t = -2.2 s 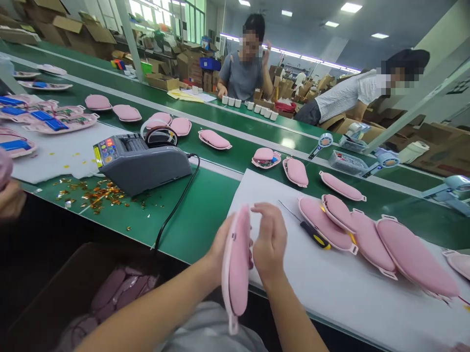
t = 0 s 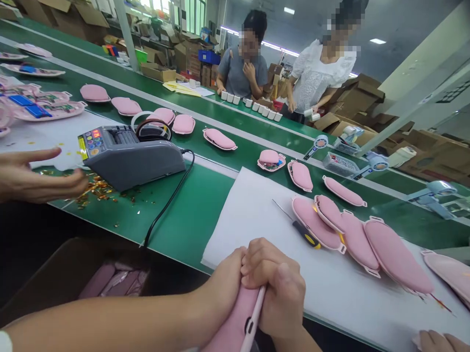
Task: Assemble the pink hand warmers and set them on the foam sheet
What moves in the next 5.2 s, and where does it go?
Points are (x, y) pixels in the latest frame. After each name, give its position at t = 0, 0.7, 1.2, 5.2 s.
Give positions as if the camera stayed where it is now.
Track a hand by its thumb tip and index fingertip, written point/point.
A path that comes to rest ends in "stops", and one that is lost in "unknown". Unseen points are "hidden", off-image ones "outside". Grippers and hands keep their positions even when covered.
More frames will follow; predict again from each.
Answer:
pink oval hand warmer: (239, 318) (251, 228) (244, 210) (357, 177)
pink oval hand warmer: (300, 176) (300, 176) (300, 176) (299, 149)
left hand: (258, 257)/(251, 270) (245, 241)/(253, 241) (235, 207)/(244, 212) unknown
right hand: (284, 265)/(249, 296) (281, 223)/(263, 232) (267, 200)/(256, 213) (286, 165)/(296, 155)

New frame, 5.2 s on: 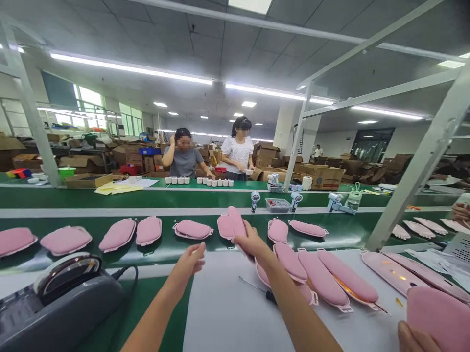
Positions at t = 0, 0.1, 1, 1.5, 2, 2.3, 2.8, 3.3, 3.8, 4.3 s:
pink oval hand warmer: (237, 226) (224, 283) outside outside outside (218, 334) outside outside stops
right hand: (235, 242)/(240, 227) (223, 294)/(228, 253) outside/(234, 334) (241, 337)/(240, 306) outside/(206, 327) (237, 309)/(233, 324) (232, 349)/(239, 309) outside (230, 349)/outside (219, 324)/(212, 333)

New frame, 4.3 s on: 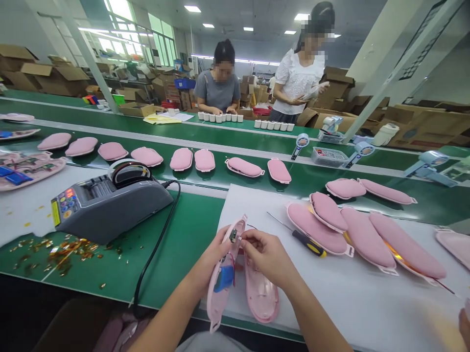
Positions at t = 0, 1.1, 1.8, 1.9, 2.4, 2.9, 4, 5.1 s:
pink oval hand warmer: (241, 276) (243, 277) (245, 275) (245, 276) (241, 278) (239, 279) (244, 286) (231, 237)
left hand: (231, 239)/(240, 228) (233, 241)/(242, 226) (231, 240)/(234, 223) (232, 241)/(235, 223) (229, 243)/(239, 224) (224, 242)/(238, 226) (235, 256)/(240, 228) (227, 246)/(212, 208)
right hand: (244, 240)/(236, 243) (240, 246)/(245, 255) (258, 225)/(258, 218) (254, 229)/(253, 229) (243, 251)/(244, 258) (249, 236)/(245, 239) (247, 254)/(244, 263) (249, 228)/(244, 219)

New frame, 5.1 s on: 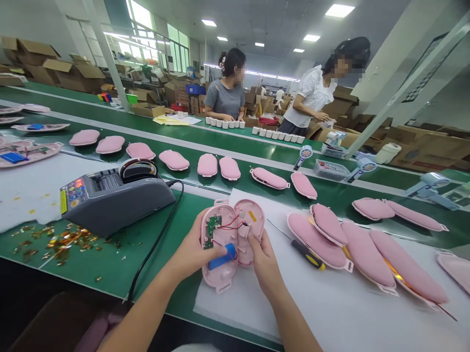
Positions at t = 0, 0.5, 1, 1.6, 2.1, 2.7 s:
pink oval hand warmer: (231, 240) (236, 242) (234, 241) (229, 248) (230, 255) (229, 254)
left hand: (227, 248)/(215, 209) (220, 230)/(219, 213) (220, 232)/(222, 217) (219, 233)/(234, 213) (224, 224)/(229, 240) (228, 240)/(230, 211)
right hand: (250, 231)/(245, 223) (259, 247)/(258, 259) (251, 243)/(251, 254) (238, 258)/(247, 242) (252, 236)/(246, 224) (239, 236)/(235, 225)

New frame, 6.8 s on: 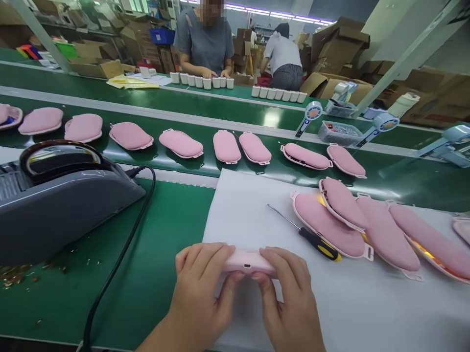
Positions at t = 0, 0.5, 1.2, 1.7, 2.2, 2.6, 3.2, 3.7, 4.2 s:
pink oval hand warmer: (244, 263) (280, 160) (286, 141) stops
pink oval hand warmer: (255, 148) (255, 148) (256, 142) (250, 165) (224, 311) (224, 329) (231, 334) stops
left hand: (230, 268)/(235, 254) (222, 153)/(215, 152) (234, 141)/(219, 133) (226, 155)/(217, 149) (206, 266)/(222, 224) (212, 270)/(228, 227) (214, 268)/(234, 227) (211, 264)/(234, 228) (215, 258)/(234, 225)
right hand: (264, 271)/(262, 251) (293, 163)/(290, 167) (253, 150)/(259, 145) (241, 201)/(257, 182) (250, 297)/(259, 264) (250, 283)/(244, 283) (245, 261)/(231, 258) (232, 276)/(236, 291) (228, 272)/(235, 289)

